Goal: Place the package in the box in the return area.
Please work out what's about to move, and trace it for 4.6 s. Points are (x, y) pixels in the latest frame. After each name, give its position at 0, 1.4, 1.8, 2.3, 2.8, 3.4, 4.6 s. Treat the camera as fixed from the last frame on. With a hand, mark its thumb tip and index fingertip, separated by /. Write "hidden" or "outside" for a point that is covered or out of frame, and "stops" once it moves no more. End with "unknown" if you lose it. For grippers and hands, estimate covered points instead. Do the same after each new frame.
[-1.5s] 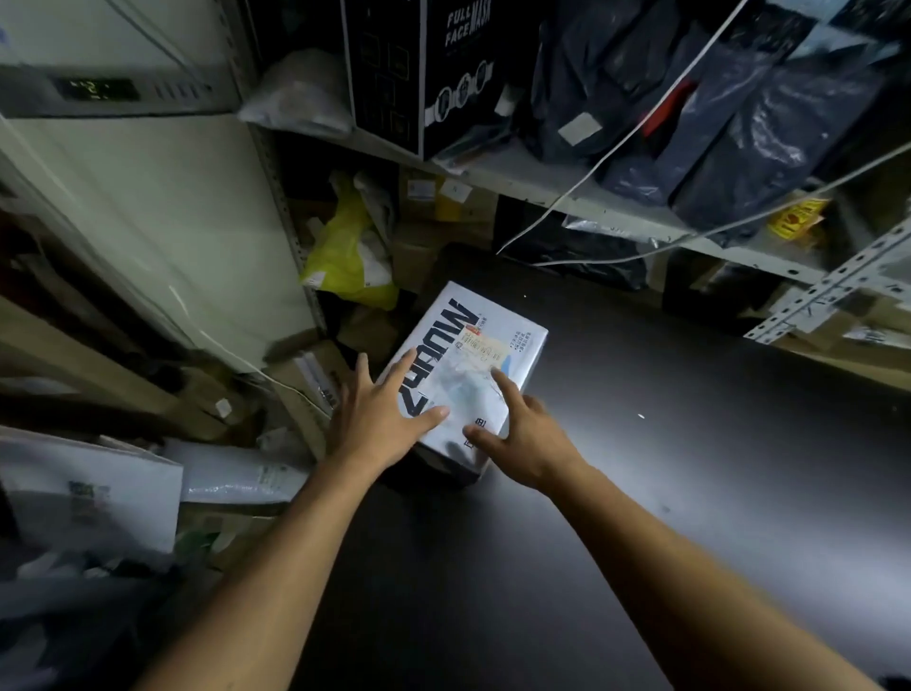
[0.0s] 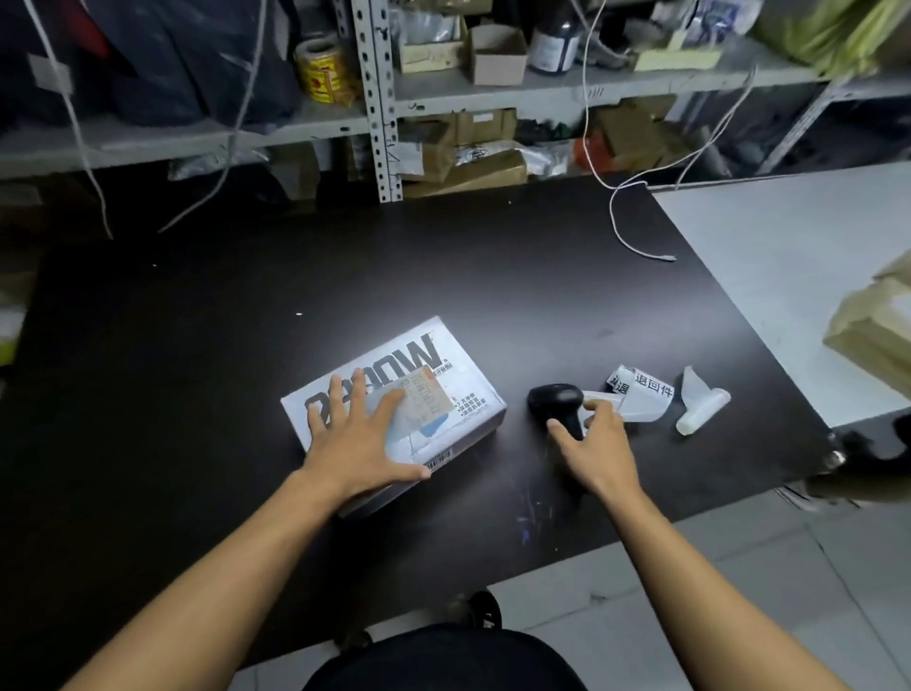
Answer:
white 2900W package box: (396, 410) (363, 428) (369, 418) (380, 406) (381, 408) (412, 421) (409, 421)
black handheld barcode scanner: (561, 413) (452, 380) (526, 406) (523, 426) (531, 436) stops
left hand: (432, 474)/(400, 385) (359, 498)/(369, 404) (383, 485)/(373, 394) (415, 462)/(384, 380) (342, 434)/(329, 369) (401, 494)/(357, 431) (642, 404)/(620, 357)
right hand: (551, 422)/(583, 408) (480, 405)/(468, 392) (511, 427)/(522, 412) (502, 441)/(532, 424) (393, 445)/(436, 396) (448, 435)/(464, 384) (669, 409)/(669, 385)

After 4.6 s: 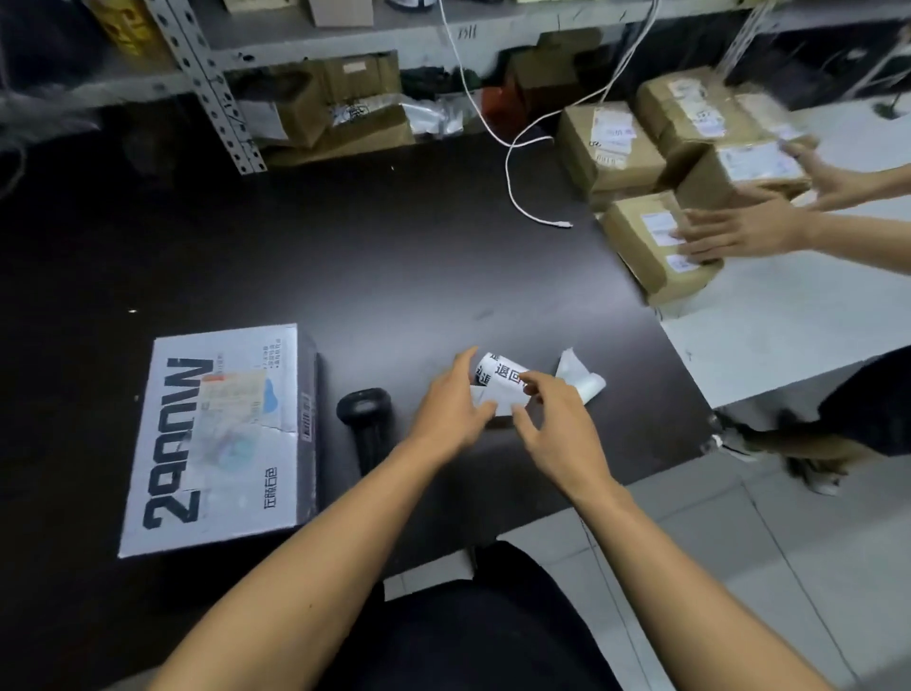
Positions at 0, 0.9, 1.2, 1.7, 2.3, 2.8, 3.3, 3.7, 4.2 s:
strip of printed return labels: (501, 385) (517, 403) (518, 397) (498, 403) stops
white return sticker with Chinese text: hidden hidden hidden (548, 314) (315, 419) (222, 444) (201, 342) (195, 353) (197, 355)
left hand: (493, 401)/(475, 348) (508, 395)/(521, 326) (500, 398)/(511, 330) (502, 334)/(485, 293) (302, 423)/(254, 366) (205, 443)/(186, 383) (179, 344)/(174, 296) (135, 352)/(112, 310) (186, 362)/(141, 323)
right hand: (516, 407)/(521, 379) (520, 389)/(516, 370) (539, 366)/(530, 349) (562, 300)/(578, 279) (323, 403)/(330, 356) (229, 431)/(223, 399) (199, 339)/(204, 311) (252, 323)/(265, 294) (193, 378)/(198, 347)

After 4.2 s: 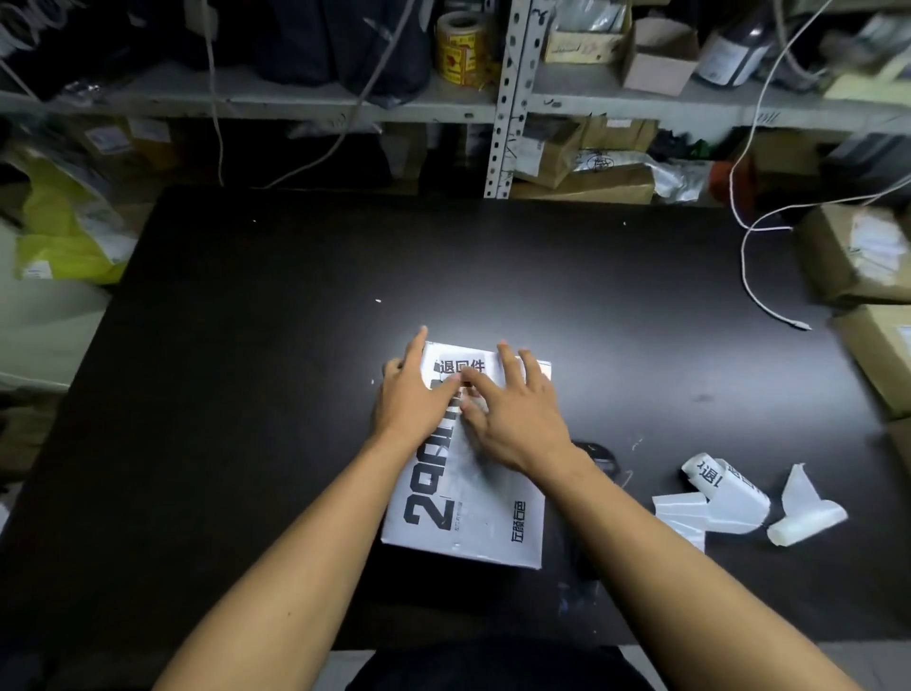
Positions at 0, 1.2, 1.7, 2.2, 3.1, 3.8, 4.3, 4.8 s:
white 2900W package box: (468, 453) (417, 515) outside outside outside outside outside outside
white return sticker with Chinese text: (461, 368) (361, 441) outside hidden hidden outside outside outside
left hand: (454, 372)/(421, 325) (411, 592)/(348, 505) outside outside unknown
right hand: (468, 392)/(467, 362) (456, 598)/(467, 464) outside outside unknown

